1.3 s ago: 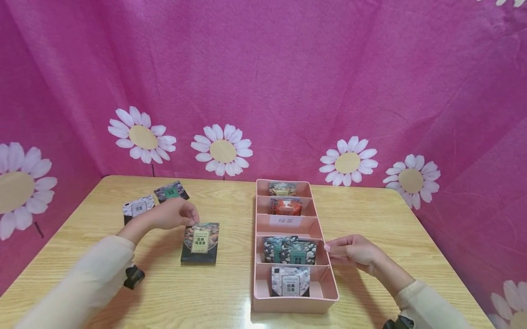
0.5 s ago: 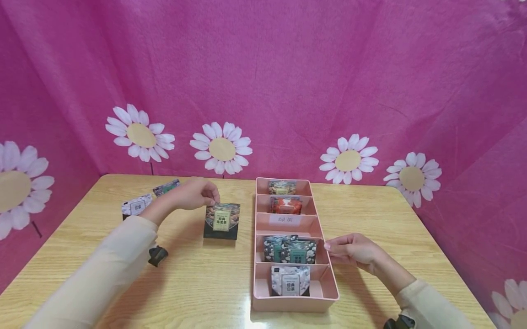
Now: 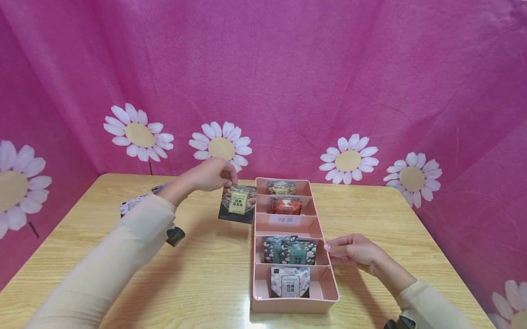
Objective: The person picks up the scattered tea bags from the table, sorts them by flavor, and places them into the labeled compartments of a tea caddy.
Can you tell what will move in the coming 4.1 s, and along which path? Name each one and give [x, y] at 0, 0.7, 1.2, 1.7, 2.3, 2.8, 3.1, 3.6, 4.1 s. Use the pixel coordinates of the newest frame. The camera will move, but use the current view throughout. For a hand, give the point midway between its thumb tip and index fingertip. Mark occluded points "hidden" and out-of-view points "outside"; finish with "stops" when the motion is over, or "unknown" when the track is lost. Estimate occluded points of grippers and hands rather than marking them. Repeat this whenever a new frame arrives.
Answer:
black tea bag with yellow label: [238, 204] [264, 185] [278, 175] [277, 172] [280, 184] [284, 189] stops
left hand: [236, 184] [259, 166] [273, 157] [272, 156] [274, 168] [279, 178] [282, 181] [282, 184] [277, 180]

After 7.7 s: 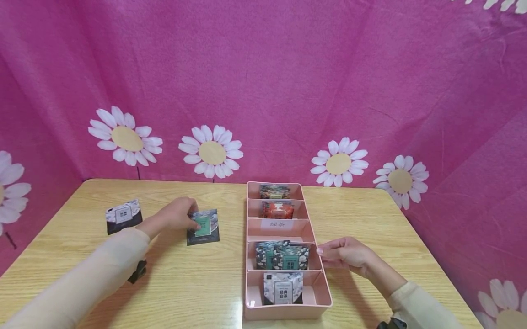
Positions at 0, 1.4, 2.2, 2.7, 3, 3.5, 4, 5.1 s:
black tea bag with green label: [203, 227] [221, 229] [223, 211] [233, 208] [236, 203] [258, 204] [275, 210] [278, 234]
left hand: [204, 218] [222, 209] [223, 194] [234, 189] [238, 184] [257, 184] [272, 191] [273, 220]

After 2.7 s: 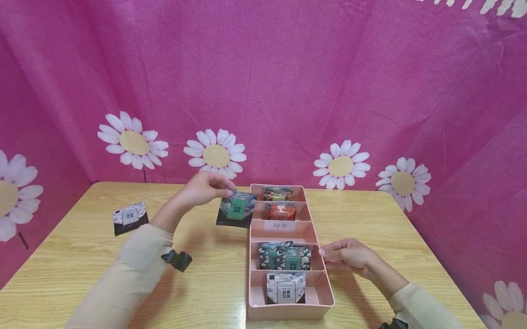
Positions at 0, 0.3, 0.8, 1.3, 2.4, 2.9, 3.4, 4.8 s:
black tea bag with green label: [236, 209] [240, 204] [261, 205] [277, 211] [281, 235] [275, 233] stops
left hand: [237, 190] [241, 185] [260, 186] [275, 192] [276, 221] [271, 218] [223, 207] [130, 212]

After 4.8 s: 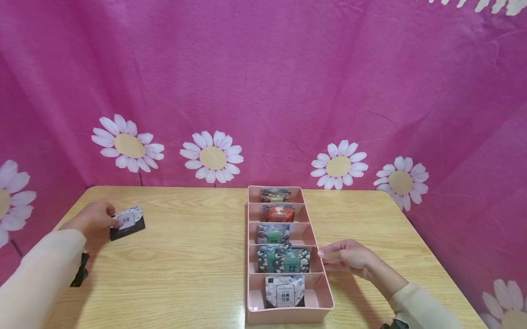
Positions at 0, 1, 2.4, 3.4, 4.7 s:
white and black tea bag: [127, 222] [153, 223] [185, 232] [216, 244] [273, 272]
left hand: [126, 216] [155, 216] [184, 216] [213, 225] [268, 248]

